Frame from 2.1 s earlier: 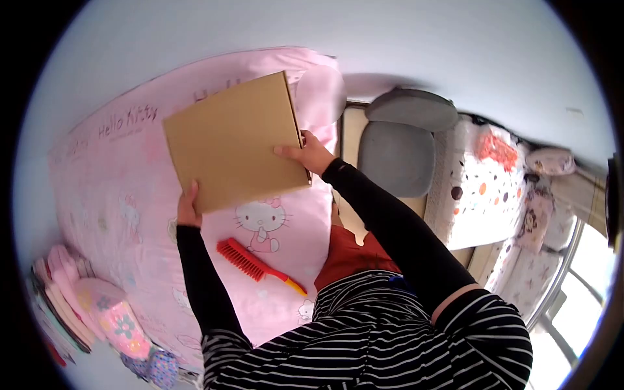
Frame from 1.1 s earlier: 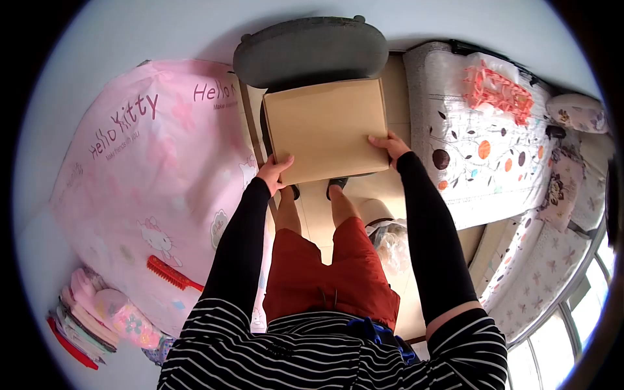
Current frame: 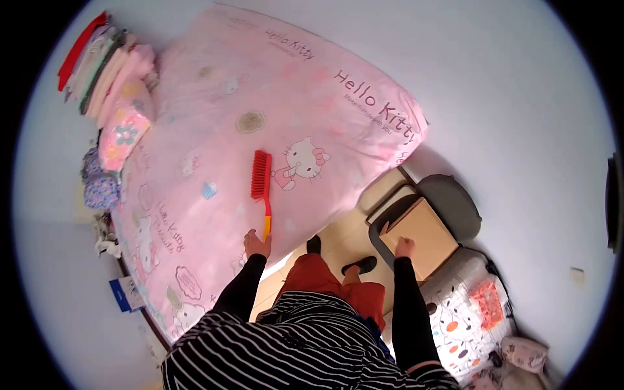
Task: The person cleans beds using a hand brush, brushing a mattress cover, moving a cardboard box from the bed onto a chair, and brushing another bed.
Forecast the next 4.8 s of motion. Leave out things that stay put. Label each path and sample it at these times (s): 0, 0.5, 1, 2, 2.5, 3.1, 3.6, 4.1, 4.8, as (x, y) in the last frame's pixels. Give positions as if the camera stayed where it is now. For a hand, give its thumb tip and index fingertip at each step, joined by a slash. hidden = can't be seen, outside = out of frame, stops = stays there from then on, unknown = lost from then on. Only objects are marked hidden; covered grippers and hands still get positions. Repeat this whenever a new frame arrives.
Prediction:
red hand brush with yellow grip: (265, 192) (262, 190) (248, 172) (221, 86) (280, 48) (283, 42) (289, 47) (281, 52) (336, 88)
left hand: (268, 235)/(254, 231) (256, 233)/(251, 226) (235, 204)/(232, 199) (226, 86)/(224, 97) (271, 54)/(267, 62) (281, 43)/(279, 52) (284, 52)/(281, 59) (280, 55)/(275, 64) (325, 98)/(320, 100)
right hand: (400, 237)/(402, 240) (329, 199)/(345, 192) (354, 168)/(373, 175) (360, 164)/(376, 173) stops

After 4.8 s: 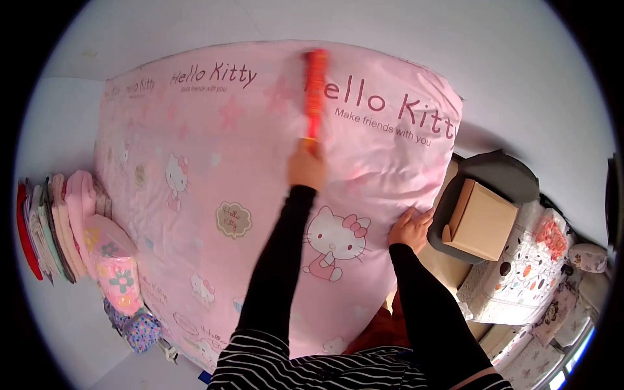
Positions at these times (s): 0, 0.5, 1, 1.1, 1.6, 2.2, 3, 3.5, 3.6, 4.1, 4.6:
red hand brush with yellow grip: (314, 107) (285, 123) (432, 189) (400, 172) (429, 200) (287, 208) (329, 200) (412, 175) (457, 195) (419, 140) (194, 229)
left hand: (314, 142)/(307, 147) (300, 159)/(293, 166) (412, 233)/(400, 232) (396, 220)/(384, 222) (422, 246)/(408, 248) (303, 240)/(296, 243) (343, 237)/(333, 239) (404, 213)/(392, 211) (425, 223)/(412, 220) (420, 199)/(407, 196) (220, 252)/(222, 256)
right hand: (412, 209)/(435, 209) (413, 213)/(435, 210) (447, 244)/(444, 237) (457, 259)/(453, 254) (471, 272)/(464, 270) (469, 275)/(462, 274) (443, 268)/(438, 271) (422, 226)/(414, 231) (419, 220)/(415, 226) stops

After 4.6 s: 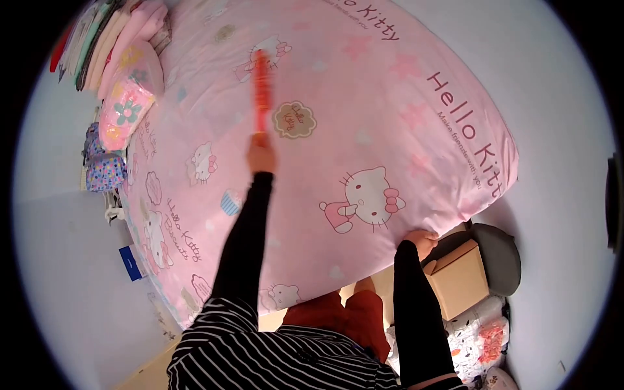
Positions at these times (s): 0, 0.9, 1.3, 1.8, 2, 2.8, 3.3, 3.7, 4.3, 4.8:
red hand brush with yellow grip: (261, 100) (361, 136) (360, 120) (332, 170) (421, 272) (201, 246) (218, 244) (187, 210) (194, 161) (399, 239)
left hand: (268, 136)/(263, 141) (326, 163)/(318, 160) (352, 158)/(342, 158) (333, 214)/(324, 211) (380, 277)/(374, 268) (219, 261)/(222, 265) (231, 272)/(234, 273) (199, 221)/(204, 226) (210, 181)/(213, 186) (370, 254)/(369, 242)
right hand: (440, 233)/(430, 239) (437, 232)/(428, 239) (433, 241)/(425, 241) (411, 302)/(405, 301) (407, 300)/(400, 299) (326, 258)/(328, 229) (346, 288)/(348, 265) (313, 243)/(315, 217) (305, 249)/(301, 227) (339, 285)/(343, 265)

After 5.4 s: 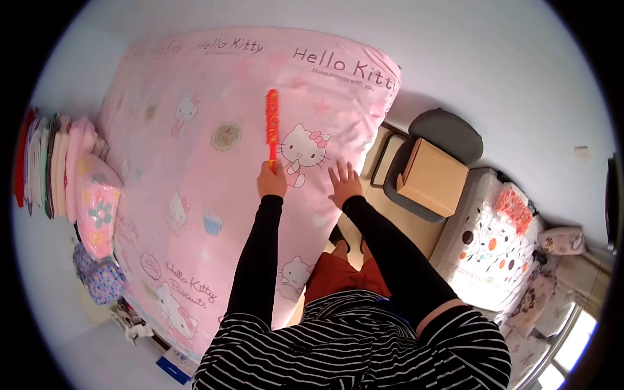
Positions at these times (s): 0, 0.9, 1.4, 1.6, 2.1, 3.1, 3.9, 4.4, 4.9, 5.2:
red hand brush with yellow grip: (273, 133) (334, 87) (392, 134) (356, 119) (379, 184) (401, 169) (391, 199) (275, 285) (279, 345) (273, 361)
left hand: (282, 161)/(277, 166) (336, 111)/(328, 115) (370, 141)/(361, 140) (353, 154)/(343, 153) (362, 205)/(353, 198) (395, 183)/(388, 185) (381, 226)/(374, 223) (297, 307)/(295, 309) (302, 357)/(306, 357) (298, 366)/(303, 364)

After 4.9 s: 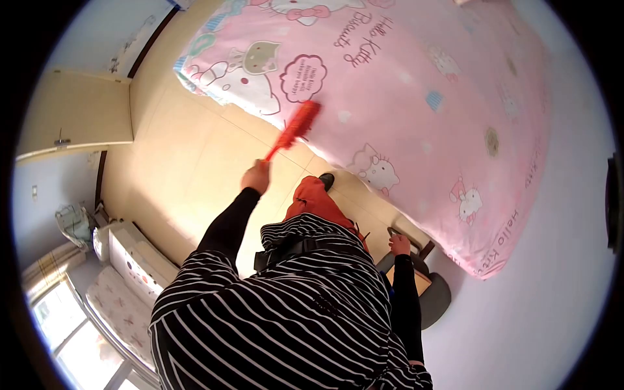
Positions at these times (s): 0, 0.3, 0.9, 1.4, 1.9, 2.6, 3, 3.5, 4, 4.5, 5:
red hand brush with yellow grip: (289, 134) (270, 125) (221, 151) (231, 94) (188, 79) (172, 49) (192, 59) (159, 93) (108, 127) (86, 172) (89, 209)
left hand: (270, 163)/(264, 166) (264, 160)/(260, 164) (231, 173)/(232, 181) (221, 119)/(219, 125) (179, 102)/(180, 107) (162, 75)/(158, 71) (132, 128)/(126, 127) (124, 183)/(123, 187) (115, 182)/(118, 185) (93, 162)/(97, 166) (96, 205)/(99, 206)
right hand: (393, 234)/(391, 237) (393, 210)/(395, 211) (397, 202)/(404, 196) (345, 149)/(355, 150) (242, 112)/(255, 106) (173, 61)/(181, 68) (189, 70)/(196, 70) (162, 99)/(165, 98) (109, 132)/(112, 131) (89, 172)/(93, 172) (92, 210)/(97, 208)

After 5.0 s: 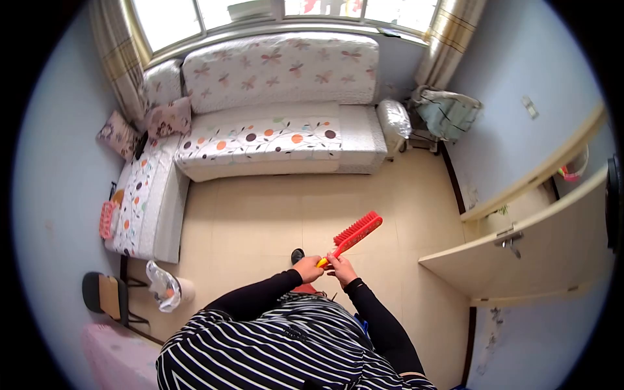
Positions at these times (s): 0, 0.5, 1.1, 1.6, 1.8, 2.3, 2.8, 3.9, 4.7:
red hand brush with yellow grip: (349, 240) (302, 149) (266, 102) (190, 118) (163, 127) (133, 140) (115, 146) (120, 181) (106, 144)
left hand: (320, 269)/(321, 265) (299, 194)/(295, 191) (263, 141)/(259, 138) (202, 154)/(199, 152) (176, 160)/(174, 159) (137, 164)/(136, 165) (123, 168)/(122, 167) (120, 191)/(120, 192) (144, 140)/(143, 132)
right hand: (330, 253)/(325, 259) (305, 184)/(302, 192) (263, 134)/(262, 141) (201, 145)/(200, 152) (178, 148)/(180, 155) (152, 141)/(154, 146) (133, 149)/(134, 153) (153, 168)/(157, 173) (138, 137)/(147, 134)

